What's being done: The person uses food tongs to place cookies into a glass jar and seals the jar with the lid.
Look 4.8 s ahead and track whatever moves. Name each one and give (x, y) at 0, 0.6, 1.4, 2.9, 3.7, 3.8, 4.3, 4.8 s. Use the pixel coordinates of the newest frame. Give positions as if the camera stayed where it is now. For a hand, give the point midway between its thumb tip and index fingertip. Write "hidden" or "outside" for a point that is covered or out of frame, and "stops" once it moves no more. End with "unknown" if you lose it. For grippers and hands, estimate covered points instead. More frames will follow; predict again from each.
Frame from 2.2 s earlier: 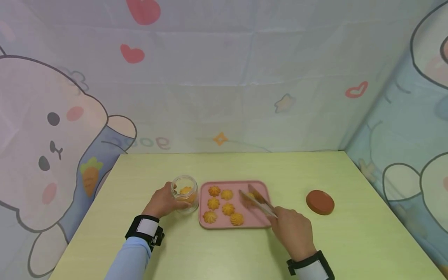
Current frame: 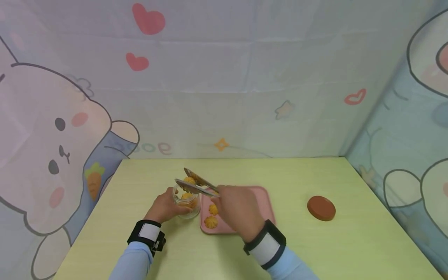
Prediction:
metal food tongs: (199, 185) (207, 181) (229, 185) (236, 200) (240, 199) (240, 198) (243, 197) (242, 192)
yellow flower-shaped cookie: (189, 183) (184, 194) stops
yellow flower-shaped cookie: (228, 199) (228, 199) (228, 199) (228, 199) (233, 199) (233, 199) (235, 197) (235, 189)
right hand: (223, 197) (231, 195) (244, 193) (251, 210) (255, 209) (256, 208) (259, 205) (258, 202)

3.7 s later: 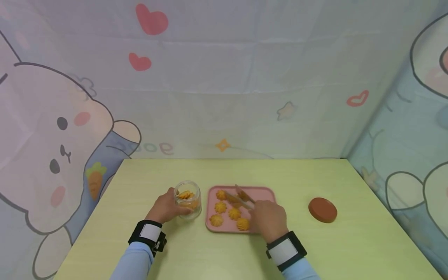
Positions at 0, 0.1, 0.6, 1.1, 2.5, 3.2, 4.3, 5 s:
metal food tongs: (241, 200) (241, 199) (244, 197) (243, 193) (204, 185) (226, 185) (245, 208) (243, 211)
yellow flower-shaped cookie: (234, 200) (234, 200) (236, 197) (236, 190) (195, 184) (188, 195) stops
right hand: (256, 210) (257, 209) (260, 206) (260, 203) (226, 195) (243, 194) (262, 219) (260, 221)

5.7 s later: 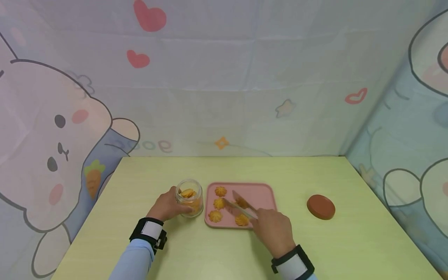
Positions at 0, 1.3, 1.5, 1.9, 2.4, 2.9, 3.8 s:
metal food tongs: (242, 206) (246, 198) (245, 195) (238, 187) (224, 181) (207, 180) (208, 181)
yellow flower-shaped cookie: (236, 207) (236, 198) (235, 194) (230, 186) (216, 177) (198, 178) (187, 192)
right hand: (258, 215) (262, 208) (261, 206) (256, 199) (242, 189) (229, 191) (229, 192)

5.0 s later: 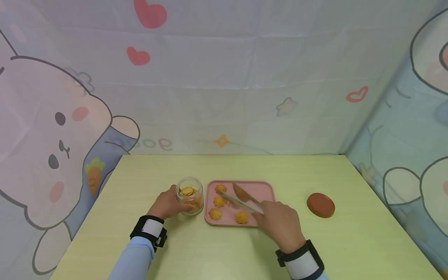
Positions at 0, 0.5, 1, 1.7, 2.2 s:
metal food tongs: (244, 200) (252, 211) (249, 204) stops
yellow flower-shaped cookie: (242, 217) (242, 217) (243, 204) stops
right hand: (261, 211) (271, 219) (265, 215) stops

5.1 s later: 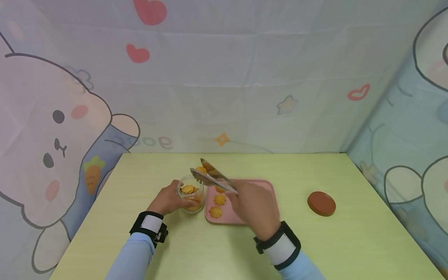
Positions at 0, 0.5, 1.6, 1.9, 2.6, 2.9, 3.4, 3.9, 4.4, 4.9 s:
metal food tongs: (214, 178) (202, 184) (223, 182) (229, 187) (230, 197) (230, 198) (229, 198) (229, 199) (229, 199) (233, 198)
yellow flower-shaped cookie: (201, 171) (189, 180) (188, 186) stops
right hand: (232, 185) (226, 196) (242, 195) (247, 199) (248, 207) stops

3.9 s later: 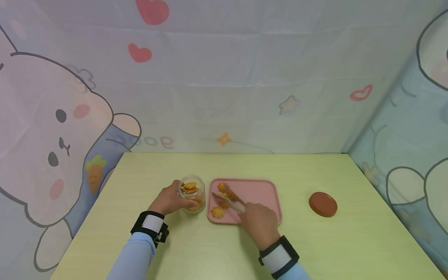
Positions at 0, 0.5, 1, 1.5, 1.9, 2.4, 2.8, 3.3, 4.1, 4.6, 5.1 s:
metal food tongs: (230, 199) (230, 199) (234, 198) (238, 195) (236, 190) (231, 185) (221, 179) (209, 178) (209, 178) (212, 179) (208, 181)
yellow flower-shaped cookie: (224, 198) (225, 198) (226, 196) (229, 193) (227, 186) (223, 179) (212, 173) (199, 174) (193, 187) stops
right hand: (248, 211) (248, 210) (251, 209) (254, 206) (253, 202) (250, 197) (238, 188) (228, 187) (231, 192) (233, 190) (231, 194)

